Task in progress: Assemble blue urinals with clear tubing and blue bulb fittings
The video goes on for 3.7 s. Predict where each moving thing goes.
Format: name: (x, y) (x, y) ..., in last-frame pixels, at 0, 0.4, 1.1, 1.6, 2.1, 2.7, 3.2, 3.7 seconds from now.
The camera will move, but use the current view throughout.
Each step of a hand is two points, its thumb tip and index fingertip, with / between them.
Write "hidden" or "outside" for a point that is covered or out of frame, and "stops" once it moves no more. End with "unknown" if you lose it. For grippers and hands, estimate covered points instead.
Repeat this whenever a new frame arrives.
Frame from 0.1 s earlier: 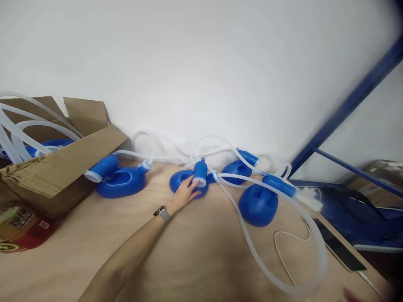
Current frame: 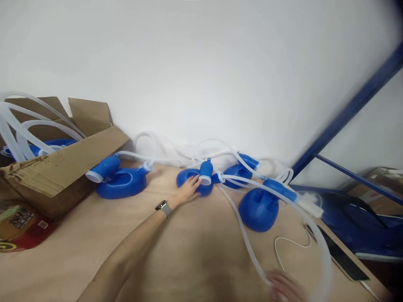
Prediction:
blue urinal bottle: (194, 182) (191, 191) (181, 187) (171, 186) (173, 182) stops
blue urinal bottle: (122, 183) (119, 183) (125, 205) (164, 224) (190, 214) (189, 214) (190, 216) (183, 214)
blue bulb fitting: (105, 168) (105, 168) (102, 185) (137, 206) (170, 202) (174, 203) (164, 228) (193, 193)
blue bulb fitting: (206, 172) (197, 192) (191, 172) (182, 171) stops
clear corrugated tube: (146, 135) (146, 135) (161, 153) (189, 160) (203, 155) (204, 154) (201, 157) (211, 154)
clear corrugated tube: (321, 243) (308, 235) (308, 235) (295, 233) (297, 244) stops
translucent cap with tab: (94, 176) (94, 176) (87, 195) (130, 222) (169, 217) (173, 219) (147, 260) (170, 195)
translucent cap with tab: (205, 180) (190, 205) (189, 181) (178, 179) stops
left hand: (199, 192)/(203, 179) (147, 179)/(151, 169) (145, 199)/(141, 188) (185, 222)/(182, 208) (209, 209)/(209, 202) (182, 216)/(168, 194) (159, 243)/(158, 220) (184, 191)/(181, 174)
right hand: (239, 277)/(235, 255) (201, 278)/(195, 262) (198, 177)/(197, 164) (194, 181)/(194, 175) (225, 192)/(228, 184) (193, 216)/(189, 203) (177, 219)/(179, 191) unknown

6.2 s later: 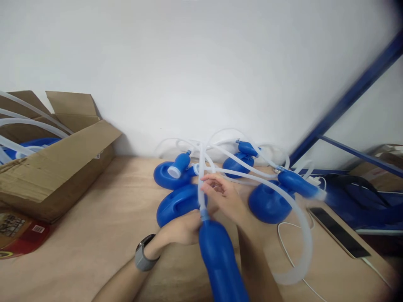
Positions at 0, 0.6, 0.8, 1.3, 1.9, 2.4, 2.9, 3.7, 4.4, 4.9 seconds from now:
blue bulb fitting: hidden (210, 256) (223, 240) (267, 215) (262, 193) (247, 207) (238, 235) (219, 211) (222, 217) (222, 217)
clear corrugated tube: (202, 151) (200, 151) (202, 149) (202, 150) (200, 150) (195, 154) (196, 152) hidden hidden (148, 144)
right hand: (200, 184)/(197, 181) (228, 220)/(202, 180) outside/(228, 197) (242, 204)/(254, 186) (263, 198)/(269, 176) (243, 207)/(254, 187) (234, 246)/(233, 212) (226, 197)/(222, 192) (198, 182)/(195, 183) (196, 180)/(195, 185)

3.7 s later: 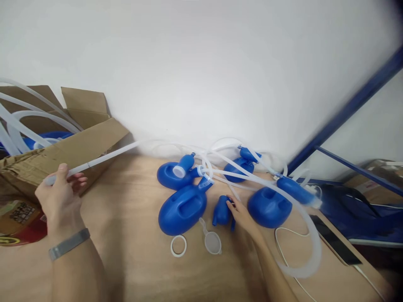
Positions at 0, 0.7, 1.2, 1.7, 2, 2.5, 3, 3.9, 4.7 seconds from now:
blue urinal bottle: (183, 210) (183, 210) (187, 208) (181, 209) (178, 207) stops
clear corrugated tube: hidden hidden (158, 144) (163, 140) (168, 142) (168, 153) (168, 154) (168, 155) (171, 156)
right hand: (227, 199)/(224, 195) (202, 184)/(199, 184) (201, 181)/(199, 185) (213, 166)/(211, 181) (217, 166)/(216, 175) (202, 183)/(205, 191) unknown

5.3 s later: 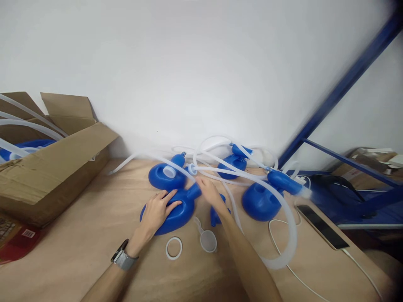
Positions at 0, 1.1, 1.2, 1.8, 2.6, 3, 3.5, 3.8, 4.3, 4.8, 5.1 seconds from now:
blue bulb fitting: (177, 162) (171, 167) (170, 169) (170, 167) (170, 167) (170, 167) (170, 170) (170, 171) (173, 166) (171, 166) (168, 165)
clear corrugated tube: (156, 156) (143, 155) stops
white plastic ring: (199, 185) (201, 246) stops
translucent cap with tab: (169, 172) (162, 175) (158, 175) (160, 170) (123, 191) (183, 240) (183, 236) stops
white plastic ring: hidden hidden hidden hidden (162, 171) (162, 171) (162, 169) (159, 174) (188, 236) (190, 230) (190, 230)
left hand: (178, 201)/(176, 191) (170, 174)/(169, 166) (167, 174)/(166, 166) (160, 168)/(161, 165) (123, 188)/(127, 189) (183, 231)/(184, 231) (170, 169)/(166, 175) (166, 178)/(159, 184) (190, 245)/(191, 240) (171, 168)/(164, 164) (167, 169)/(164, 167)
right hand: (198, 173)/(201, 186) (172, 177)/(166, 162) (171, 181)/(163, 164) (165, 174)/(166, 161) (165, 175)/(167, 160) (166, 167)/(167, 161) (168, 163)/(166, 162) (168, 164)/(166, 163) (172, 158)/(171, 150) (177, 160)/(177, 159) (178, 158)/(177, 160)

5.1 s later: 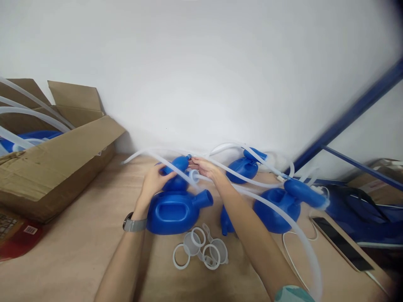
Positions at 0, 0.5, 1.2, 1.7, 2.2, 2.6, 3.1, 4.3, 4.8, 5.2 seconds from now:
blue urinal bottle: (176, 182) (176, 182) (176, 182) (176, 182) (176, 182) (176, 182) (176, 182) (176, 182) (176, 182) (148, 187)
blue bulb fitting: (178, 166) (170, 166) (171, 166) (172, 166) (170, 163) (170, 164) (168, 162) (199, 249) (201, 258) (201, 258)
clear corrugated tube: (305, 243) (305, 243) (305, 243) (305, 243) (305, 243) (305, 243) (305, 243) (305, 243) (282, 229) (275, 227)
left hand: (177, 170)/(173, 168) (168, 170)/(165, 166) (170, 171)/(168, 167) (175, 173)/(167, 167) (174, 169)/(167, 171) (173, 170)/(166, 170) (173, 165)/(162, 162) (190, 266)/(198, 241) (179, 193)/(167, 174) (169, 180)/(154, 164)
right hand: (187, 158)/(186, 160) (180, 159)/(180, 159) (185, 156)/(182, 156) (182, 141)/(180, 144) (182, 138)/(179, 141) (183, 135)/(182, 138) (174, 148)/(175, 149) (172, 164)/(174, 160) (169, 164)/(171, 165) (168, 162)/(168, 167)

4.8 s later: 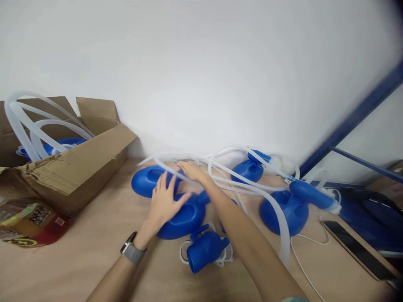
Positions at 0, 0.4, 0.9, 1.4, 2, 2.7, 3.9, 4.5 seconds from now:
blue urinal bottle: (152, 182) (158, 186) (156, 185) (156, 186) (156, 186) (157, 187) (139, 204) (124, 191)
blue urinal bottle: (181, 216) (181, 216) (181, 216) (181, 216) (181, 216) (181, 216) (181, 216) (149, 211)
blue bulb fitting: (205, 250) (205, 250) (205, 250) (205, 250) (205, 250) (205, 250) (205, 250) (209, 260)
clear corrugated tube: (283, 225) (275, 221) (289, 224) (273, 226) stops
white plastic ring: hidden hidden (184, 171) (183, 174) (183, 175) (221, 169) (233, 253) hidden
left hand: (185, 191)/(175, 173) (176, 180)/(163, 165) (173, 181)/(162, 169) (172, 183)/(162, 171) (172, 184)/(162, 172) (172, 183)/(162, 171) (174, 221)/(170, 203) (141, 215)/(134, 203)
right hand: (176, 165)/(178, 166) (175, 163)/(176, 168) (189, 168)/(187, 161) (177, 171)/(185, 178) (178, 172)/(184, 179) (218, 168)/(225, 183) (229, 249)/(226, 235) (208, 278)/(211, 237)

